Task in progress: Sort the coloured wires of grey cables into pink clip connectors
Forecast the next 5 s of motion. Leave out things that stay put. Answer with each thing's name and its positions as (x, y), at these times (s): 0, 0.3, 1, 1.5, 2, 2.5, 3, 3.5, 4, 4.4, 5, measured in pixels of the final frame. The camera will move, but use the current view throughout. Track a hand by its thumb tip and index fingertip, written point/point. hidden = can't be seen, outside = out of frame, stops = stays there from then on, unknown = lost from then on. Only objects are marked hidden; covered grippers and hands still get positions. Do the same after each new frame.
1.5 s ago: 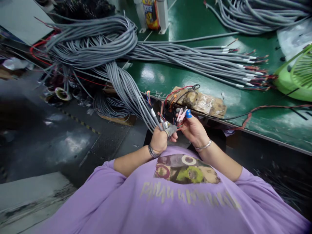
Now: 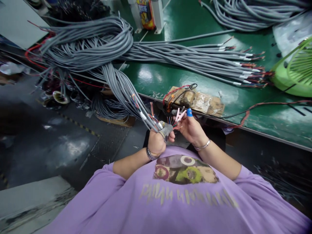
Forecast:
left hand: (172, 126)/(170, 130) (173, 129)/(171, 133) (176, 130)/(173, 136) (179, 128)/(175, 135) (180, 129)/(176, 135) (175, 125)/(173, 130) (174, 123)/(172, 128) (176, 124)/(173, 132) (177, 133)/(174, 139) (179, 134)/(176, 140) (178, 138)/(175, 142)
right hand: (189, 108)/(178, 116) (177, 125)/(175, 126) (183, 124)/(181, 125) (186, 109)/(176, 117) (189, 107)/(179, 116) (186, 108)/(179, 116) (184, 108)/(179, 114) (185, 107)/(180, 114) (179, 129)/(179, 130) (177, 127)/(177, 130) (172, 132)/(175, 133)

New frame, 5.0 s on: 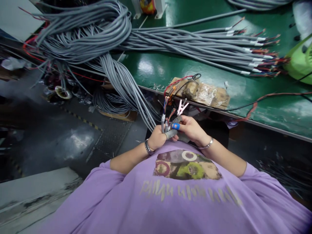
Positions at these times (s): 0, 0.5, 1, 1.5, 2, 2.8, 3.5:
left hand: (179, 132)/(176, 136) (171, 121)/(170, 127) (173, 122)/(173, 129) (176, 125)/(172, 131) (179, 120)/(175, 126) (177, 124)/(171, 129) (177, 120)/(176, 124)
right hand: (173, 125)/(176, 126) (175, 121)/(179, 124) (174, 120)/(179, 122) (191, 103)/(185, 113) (191, 97)/(176, 108) (191, 96)/(178, 108) (187, 98)/(179, 108)

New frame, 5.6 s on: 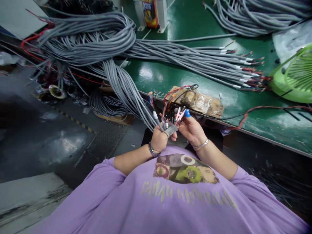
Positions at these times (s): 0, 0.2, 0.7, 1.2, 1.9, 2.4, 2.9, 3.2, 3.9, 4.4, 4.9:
left hand: (177, 125)/(175, 134) (175, 127)/(173, 134) (183, 140)/(176, 142) (181, 135)/(176, 141) (178, 126)/(177, 132) (178, 126)/(176, 134) (177, 128)/(175, 135) (176, 127)/(175, 133) (175, 126)/(174, 131) (183, 136)/(176, 141) (173, 126)/(173, 130)
right hand: (186, 108)/(178, 114) (192, 107)/(178, 117) (175, 132)/(176, 132) (174, 128)/(176, 130) (186, 110)/(178, 119) (190, 105)/(177, 114) (193, 104)/(175, 114) (189, 106)/(178, 115) (190, 107)/(177, 115) (177, 128)/(177, 130) (188, 110)/(178, 119)

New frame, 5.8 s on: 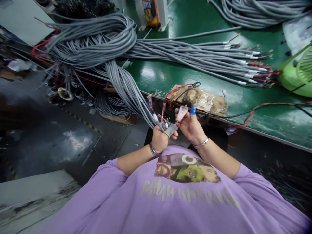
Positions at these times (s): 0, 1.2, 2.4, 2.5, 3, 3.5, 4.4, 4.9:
bundle of grey cables: (130, 91) (126, 106) (127, 100) (127, 98) (127, 92) (128, 90) stops
left hand: (176, 126)/(175, 131) (181, 147)/(181, 143) (176, 141)/(172, 144) (177, 139)/(172, 144) (174, 130)/(171, 133) (177, 130)/(173, 136) (174, 128)/(171, 132) (172, 126)/(169, 130)
right hand: (194, 105)/(180, 114) (176, 144)/(180, 139) (173, 138)/(175, 134) (174, 136)/(176, 133) (175, 130)/(177, 128) (174, 127)/(177, 127) (175, 124)/(178, 126) (179, 124)/(177, 124)

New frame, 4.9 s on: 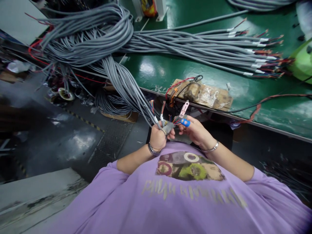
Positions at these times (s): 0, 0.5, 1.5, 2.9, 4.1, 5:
left hand: (173, 123)/(171, 127) (172, 122)/(170, 127) (172, 122)/(169, 127) (177, 128)/(173, 133) (179, 123)/(175, 125) (179, 125)/(175, 129)
right hand: (181, 121)/(179, 121) (176, 125)/(179, 127) (175, 124)/(179, 125) (179, 125)/(180, 125) (193, 96)/(182, 108) (189, 104)/(183, 111)

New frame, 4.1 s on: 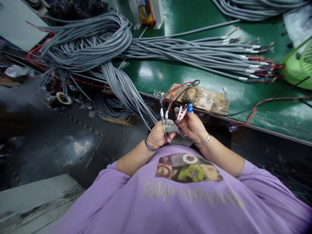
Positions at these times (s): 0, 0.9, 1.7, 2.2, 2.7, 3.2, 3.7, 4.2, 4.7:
left hand: (177, 127)/(173, 129) (178, 128)/(174, 132) (178, 130)/(173, 134) (176, 125)/(173, 130) (178, 126)/(175, 131) (174, 126)/(171, 132) (177, 124)/(174, 129) (171, 126)/(168, 131) (174, 122)/(171, 126)
right hand: (191, 100)/(180, 112) (187, 108)/(181, 115) (193, 104)/(179, 114) (189, 105)/(180, 115) (188, 103)/(179, 112) (189, 105)/(180, 113) (188, 103)/(180, 112) (190, 104)/(179, 112) (186, 105)/(175, 113)

